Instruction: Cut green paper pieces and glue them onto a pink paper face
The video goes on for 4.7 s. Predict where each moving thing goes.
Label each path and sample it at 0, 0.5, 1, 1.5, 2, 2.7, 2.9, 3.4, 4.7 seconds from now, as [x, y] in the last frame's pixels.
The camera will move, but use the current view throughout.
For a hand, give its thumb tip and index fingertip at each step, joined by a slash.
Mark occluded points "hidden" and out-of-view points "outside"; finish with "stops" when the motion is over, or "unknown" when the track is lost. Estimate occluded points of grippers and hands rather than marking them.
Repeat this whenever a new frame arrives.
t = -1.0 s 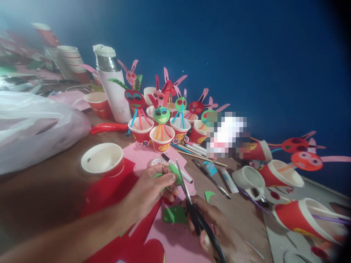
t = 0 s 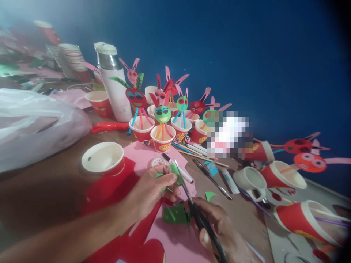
black-handled scissors: [194, 208] [194, 208] [194, 207] [194, 208] [194, 208] [193, 209] [193, 209] [193, 209] [207, 202]
small green paper strip: [175, 174] [175, 174] [175, 175] [177, 178] [178, 179] [179, 182] [179, 183] [179, 182] [177, 187]
left hand: [178, 176]/[174, 180] [179, 176]/[173, 181] [178, 177]/[174, 182] [180, 180]/[175, 186] [177, 175]/[176, 184] [177, 178]/[175, 184] [176, 178]/[175, 185] [179, 177]/[177, 183] [179, 186]/[175, 186]
right hand: [201, 233]/[183, 216] [198, 232]/[184, 216] [200, 232]/[183, 215] [200, 232]/[183, 216] [199, 233]/[184, 216] [198, 233]/[184, 216] [197, 233]/[184, 215] [195, 230]/[182, 215] [211, 221]/[199, 212]

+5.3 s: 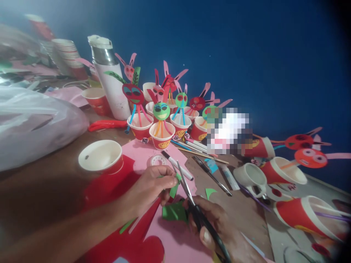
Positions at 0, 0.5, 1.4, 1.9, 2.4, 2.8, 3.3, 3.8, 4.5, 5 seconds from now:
black-handled scissors: [195, 210] [196, 208] [214, 183] [210, 184] [210, 184] [209, 184] [212, 183] stops
small green paper strip: [175, 187] [176, 187] [177, 180] [173, 181] [178, 182] [184, 181] [190, 194] [202, 189] [196, 192] [208, 185]
larger green paper piece: [174, 212] [174, 212] [174, 212] [174, 212] [174, 212] [174, 212] [174, 212] [174, 212] [177, 208] [188, 175]
left hand: [177, 180]/[175, 183] [180, 179]/[175, 184] [179, 172]/[173, 178] [174, 174]/[168, 176] [176, 174]/[171, 175] [179, 178]/[176, 178] [185, 193]/[182, 194] [179, 179]/[183, 190] [166, 208]/[168, 209] [186, 181]/[178, 190]
right hand: [201, 234]/[184, 212] [201, 229]/[184, 212] [215, 193]/[213, 182] [220, 201]/[215, 186] [218, 200]/[215, 181] [217, 199]/[215, 185] [205, 201]/[199, 202] [204, 197]/[206, 209] [199, 201]/[198, 210] [208, 194]/[208, 203]

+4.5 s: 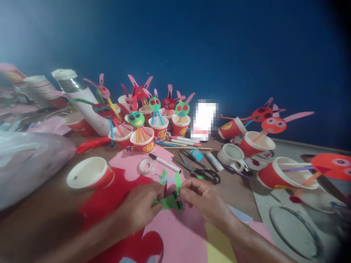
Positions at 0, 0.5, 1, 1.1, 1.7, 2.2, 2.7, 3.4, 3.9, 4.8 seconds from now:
small green paper strip: [178, 182] [185, 173] [179, 176] [178, 176] [179, 179] [178, 180] [178, 179] hidden hidden hidden
larger green paper piece: [169, 202] [170, 169] [175, 171] [176, 172] [175, 175] [176, 175] [176, 176] [178, 177] stops
left hand: [158, 204]/[160, 204] [167, 174]/[162, 185] [176, 177]/[174, 182] [178, 179]/[175, 183] [176, 180]/[178, 190] [175, 181]/[178, 193] [178, 183]/[177, 194] [176, 183]/[174, 195] [176, 185]/[173, 196] [175, 183]/[175, 194]
right hand: [181, 189]/[182, 196] [187, 180]/[187, 188] [181, 185]/[182, 190] [181, 184]/[182, 189] [182, 186]/[185, 189] [180, 188]/[185, 191] [181, 186]/[186, 192] [178, 188]/[184, 197] stops

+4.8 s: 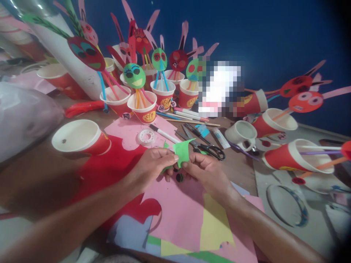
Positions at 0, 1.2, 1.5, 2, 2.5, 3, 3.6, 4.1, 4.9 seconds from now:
black-handled scissors: [202, 147] [202, 147] [202, 147] [202, 147] [202, 147] [196, 150] [192, 161] [190, 163] [186, 165]
larger green paper piece: [182, 151] [178, 153] [178, 155] [175, 163] [175, 168] [156, 140] [148, 134] [148, 136] [142, 132]
left hand: [177, 155]/[176, 166] [178, 161]/[176, 164] [177, 162]/[176, 165] [176, 172]/[176, 174] [177, 175]/[174, 177] [161, 142]/[155, 150] [155, 138]/[153, 141] [155, 137]/[155, 142] [149, 133]/[149, 136]
right hand: [182, 163]/[186, 171] [180, 166]/[185, 173] [180, 167]/[186, 175] [183, 177]/[191, 181] [189, 181]/[195, 184] [206, 151]/[202, 149] [209, 151]/[204, 150] [204, 175]/[195, 160] [191, 183]/[179, 165]

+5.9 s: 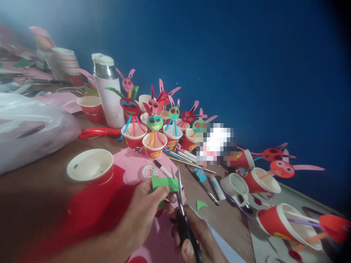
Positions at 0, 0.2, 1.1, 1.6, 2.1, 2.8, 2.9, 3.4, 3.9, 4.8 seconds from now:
black-handled scissors: [183, 218] [182, 217] [182, 217] [182, 217] [210, 202] [211, 199] [216, 196] [227, 198] [223, 197] [210, 205]
larger green paper piece: [165, 183] [165, 183] [165, 183] [163, 183] [179, 211] [190, 200] [194, 197] [203, 195] [199, 194] [187, 199]
left hand: [172, 187]/[173, 191] [171, 188]/[172, 191] [171, 188]/[172, 189] [171, 186]/[171, 188] [179, 223]/[182, 225] [185, 202]/[182, 213] [184, 200]/[178, 213] [187, 207]/[185, 220] [170, 179]/[175, 187] [190, 215]/[187, 216]
right hand: [183, 248]/[172, 214] [183, 249]/[171, 221] [179, 244]/[171, 224] [177, 245]/[171, 220] [197, 231]/[198, 205] [194, 221]/[201, 200] [198, 215]/[205, 197] [209, 211]/[214, 196] [203, 212]/[209, 193] [189, 216]/[198, 201]

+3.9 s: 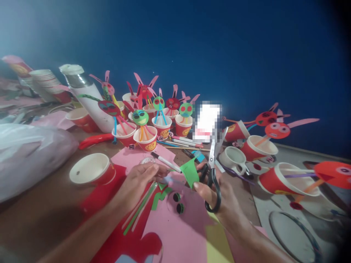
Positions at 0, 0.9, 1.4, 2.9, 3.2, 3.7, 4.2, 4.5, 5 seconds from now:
black-handled scissors: [212, 170] [199, 180] [185, 185] [178, 195] stops
larger green paper piece: [190, 172] [179, 179] [154, 160] [162, 165] [161, 165] [160, 166] [164, 169] stops
left hand: [160, 166]/[168, 172] [184, 192]/[182, 194] [157, 165]/[154, 171] [164, 172]/[162, 180] [164, 173]/[161, 179] [164, 173]/[159, 179] [168, 178]/[164, 183] [168, 180]/[166, 183] [168, 180]/[167, 182]
right hand: [194, 187]/[199, 170] [179, 192]/[189, 179] [183, 200]/[180, 192] [175, 214]/[180, 211] [175, 213]/[180, 211] [175, 215]/[178, 211] [176, 214]/[174, 206] [175, 213]/[175, 206] [175, 214]/[177, 213]

